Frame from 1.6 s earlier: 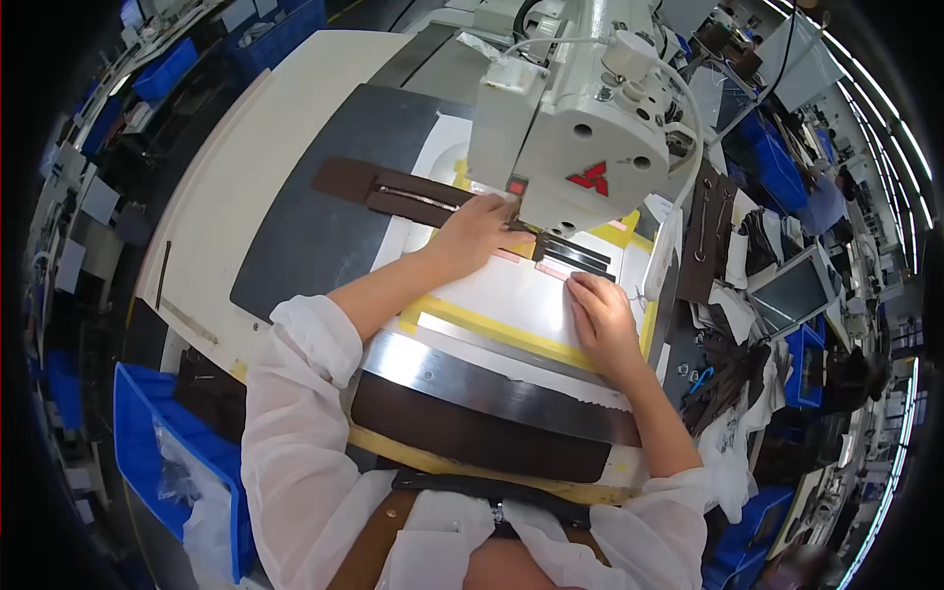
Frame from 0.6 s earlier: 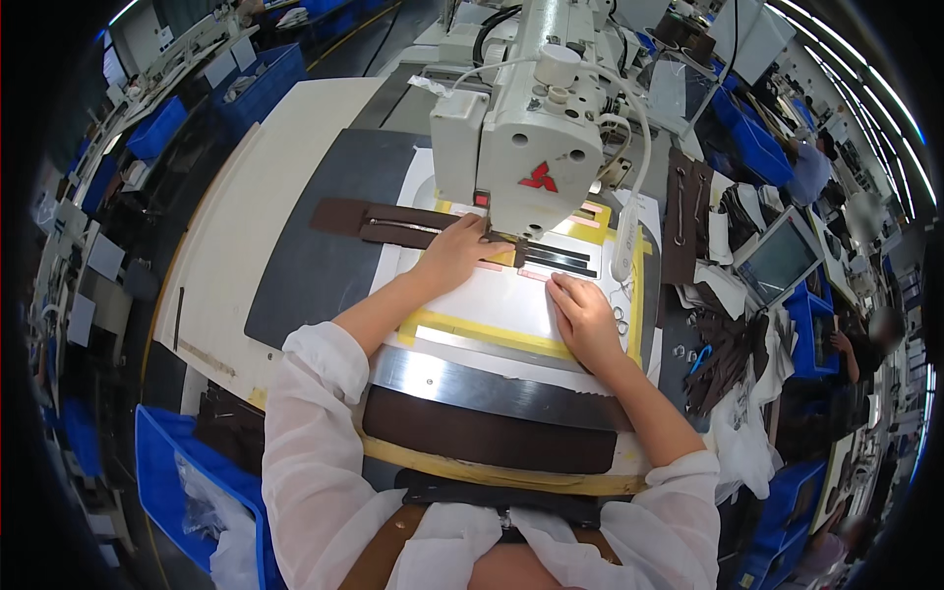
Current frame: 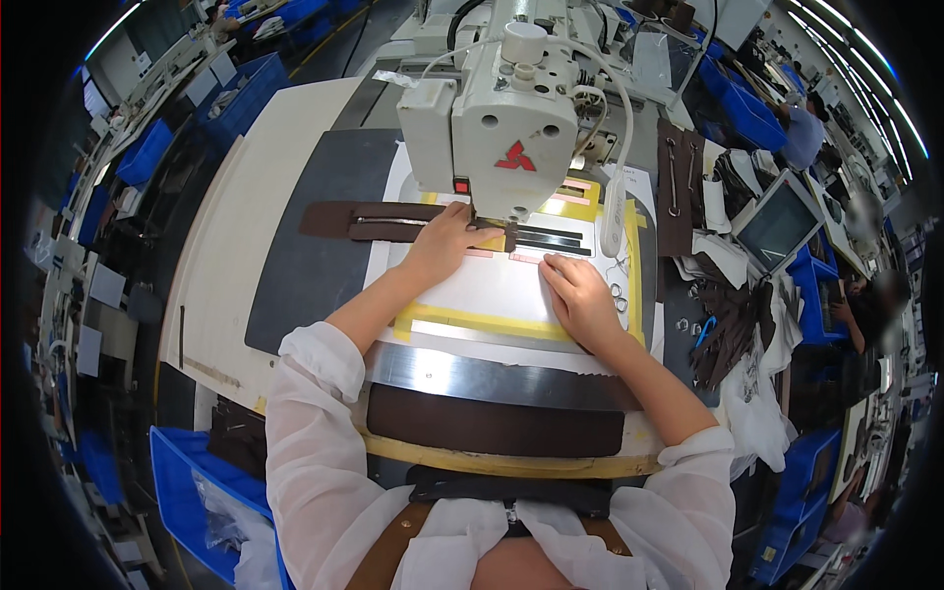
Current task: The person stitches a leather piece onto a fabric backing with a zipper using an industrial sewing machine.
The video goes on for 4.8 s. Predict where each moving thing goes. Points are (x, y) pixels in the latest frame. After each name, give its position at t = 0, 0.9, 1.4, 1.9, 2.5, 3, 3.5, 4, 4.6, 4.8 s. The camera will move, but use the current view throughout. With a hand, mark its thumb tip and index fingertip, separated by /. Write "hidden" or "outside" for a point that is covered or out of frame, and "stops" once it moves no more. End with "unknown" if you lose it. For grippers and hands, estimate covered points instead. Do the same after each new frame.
left hand: (475, 243)/(502, 234) (465, 233)/(495, 231) (468, 233)/(497, 231) (472, 239)/(502, 230) (466, 245)/(496, 235) (469, 245)/(499, 234) (473, 239)/(498, 227) (465, 235)/(497, 226) (461, 253)/(482, 239) (458, 248)/(464, 234)
right hand: (556, 286)/(548, 265) (679, 243)/(678, 227) (747, 268)/(748, 235) (569, 310)/(560, 285) (530, 323)/(522, 291) (531, 323)/(522, 291) (536, 315)/(526, 284) (532, 315)/(522, 282) (536, 340)/(524, 310) (535, 296)/(533, 273)

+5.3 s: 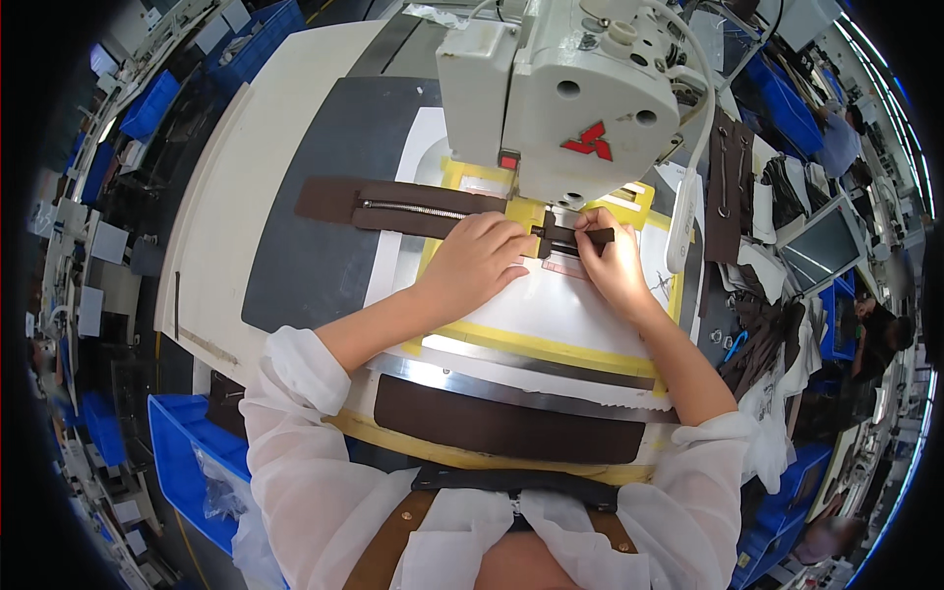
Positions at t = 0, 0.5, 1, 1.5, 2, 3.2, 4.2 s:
left hand: (522, 275)/(533, 240) (525, 301)/(541, 251) (528, 315)/(537, 259) (526, 314)/(539, 258) (535, 325)/(549, 269) (532, 306)/(541, 249) (515, 283)/(534, 241)
right hand: (579, 237)/(579, 226) (588, 251)/(585, 241) (593, 247)/(591, 242) (593, 247)/(593, 243) (567, 271)/(551, 248) (557, 249)/(562, 232) (705, 271)/(705, 273)

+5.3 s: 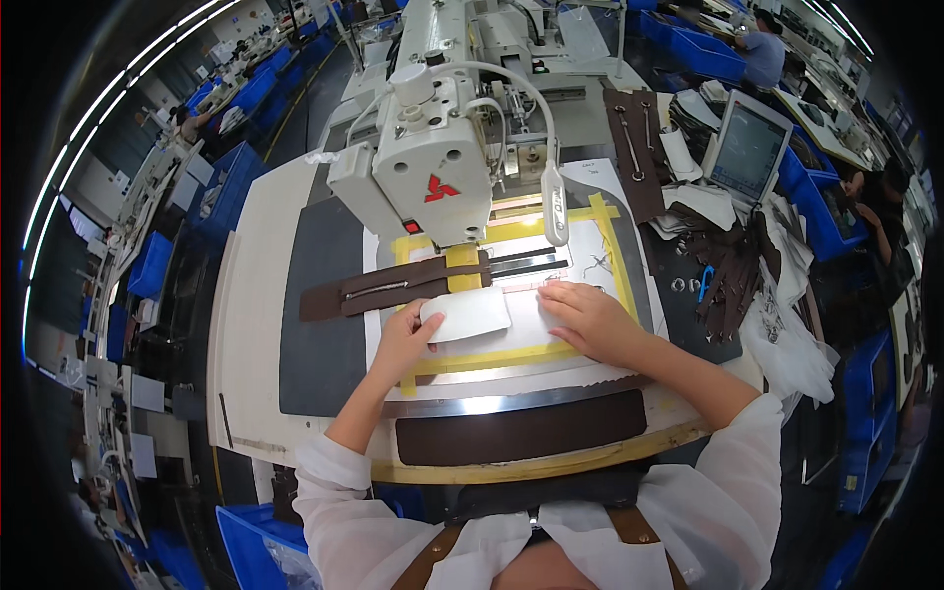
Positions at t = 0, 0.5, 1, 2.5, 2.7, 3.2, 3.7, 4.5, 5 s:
brown leather patch with white backing: (466, 314) (457, 315) (457, 315) (457, 315) (457, 315) (457, 315) (458, 314) (457, 275) (454, 270)
left hand: (444, 313)/(446, 306) (455, 307)/(446, 285) (485, 325)/(491, 293) (485, 318)/(490, 295) (484, 319)/(490, 295) (486, 316)/(489, 293) (468, 312)/(453, 304) (459, 288)/(438, 264) (476, 303)/(484, 276)
right hand: (555, 328)/(546, 307) (501, 282)/(497, 263) (498, 286)/(497, 267) (500, 278)/(496, 271) (499, 271)/(498, 265) (498, 269)/(498, 266) (504, 289)/(504, 283) (513, 280)/(491, 267) (503, 276)/(488, 264)

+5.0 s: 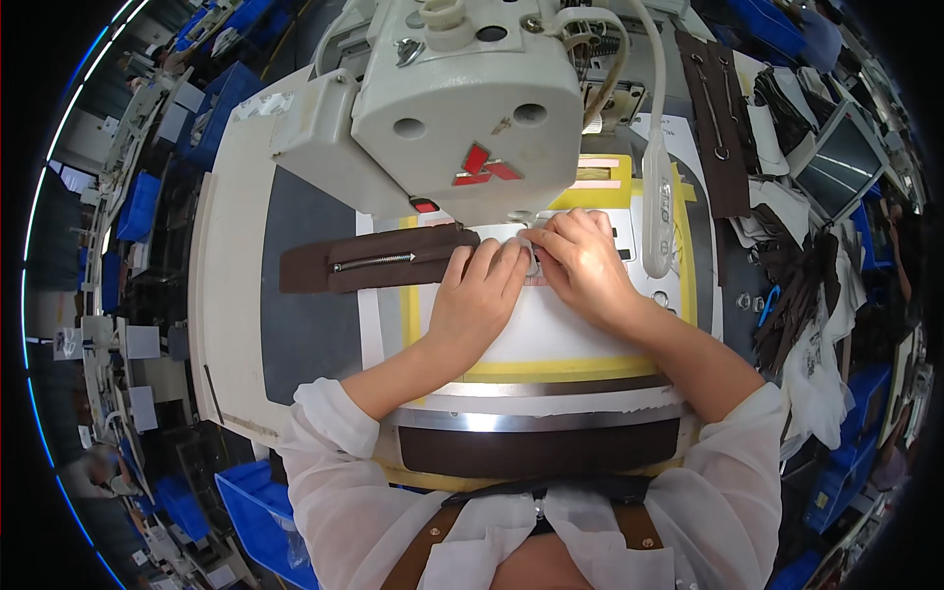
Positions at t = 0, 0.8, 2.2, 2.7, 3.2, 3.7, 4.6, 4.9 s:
right hand: (543, 251)/(526, 234) (553, 253)/(530, 235) (542, 256)/(530, 232) (535, 266)/(529, 228) stops

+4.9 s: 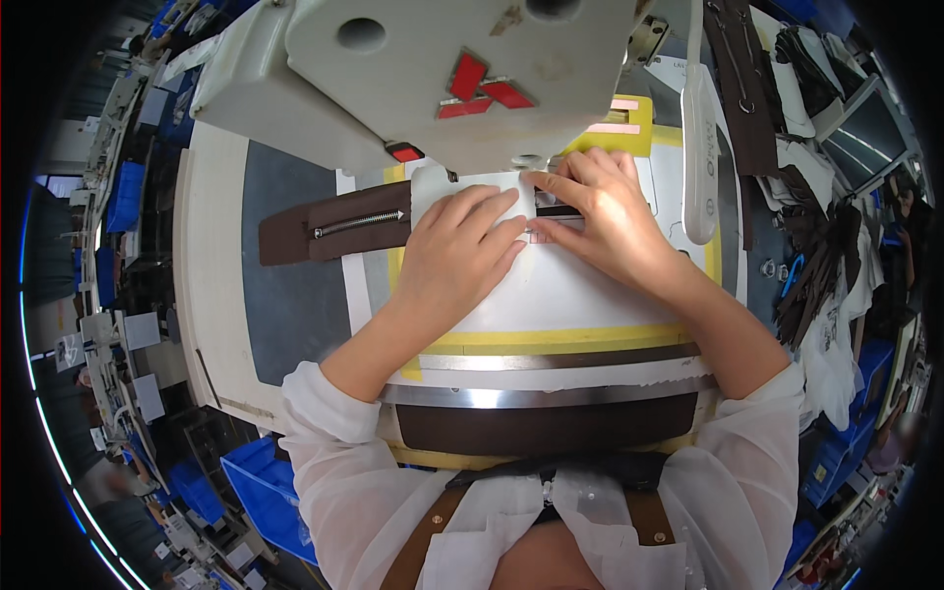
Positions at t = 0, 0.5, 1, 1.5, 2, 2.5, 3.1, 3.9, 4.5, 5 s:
brown zipper panel with pull strap: (394, 215) (394, 215) (394, 215) (394, 215) (386, 208) (384, 191) (377, 166) (381, 180) (377, 206) (380, 214)
brown leather patch with white backing: (470, 199) (473, 197) (475, 197) (475, 194) (473, 187) (473, 173) (472, 156) (477, 166) (475, 195) (476, 199)
left hand: (499, 243)/(520, 220) (504, 227)/(525, 204) (507, 227)/(528, 207) (506, 228)/(518, 211) (508, 225)/(521, 204) (507, 223)/(516, 193) (494, 214)/(504, 179) (498, 214)/(509, 191) (451, 185)/(440, 190) (434, 186)/(413, 176)
right hand: (540, 229)/(530, 177) (541, 227)/(533, 178) (549, 226)/(542, 179) (548, 225)/(541, 174) (546, 220)/(539, 171) (549, 195)/(548, 154) (548, 165)/(549, 136) (548, 180)/(558, 150) (550, 209)/(545, 165) (550, 222)/(548, 179)

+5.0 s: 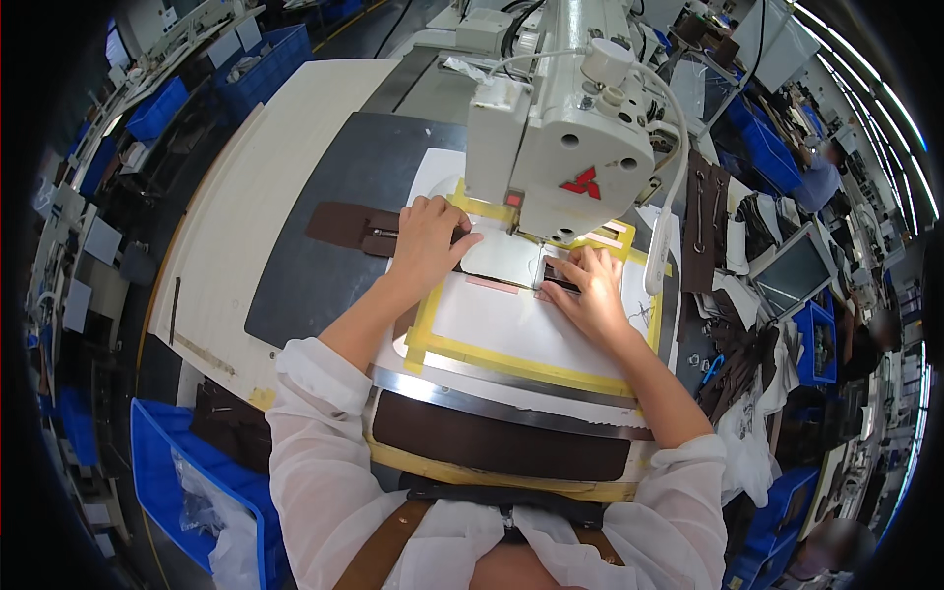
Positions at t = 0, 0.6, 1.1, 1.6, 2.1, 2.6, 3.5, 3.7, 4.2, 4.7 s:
brown zipper panel with pull strap: (422, 240) (422, 237) (430, 236) stops
brown leather patch with white backing: (500, 257) (541, 263) (571, 271) stops
left hand: (476, 235)/(463, 223) (513, 259)/(515, 256) (531, 311)/(539, 271) (532, 313)/(539, 269) (531, 311)/(537, 266) (525, 304)/(532, 267) (516, 316)/(535, 268) (521, 318)/(535, 270) (528, 320)/(537, 271) (532, 321)/(537, 274)
right hand: (544, 291)/(552, 261) (534, 282)/(558, 288) (589, 282)/(609, 289) (592, 284)/(610, 293) (589, 286)/(606, 294) (586, 286)/(604, 297) (584, 290)/(594, 277) (586, 286)/(604, 289) (560, 286)/(559, 259) (554, 289)/(542, 257)

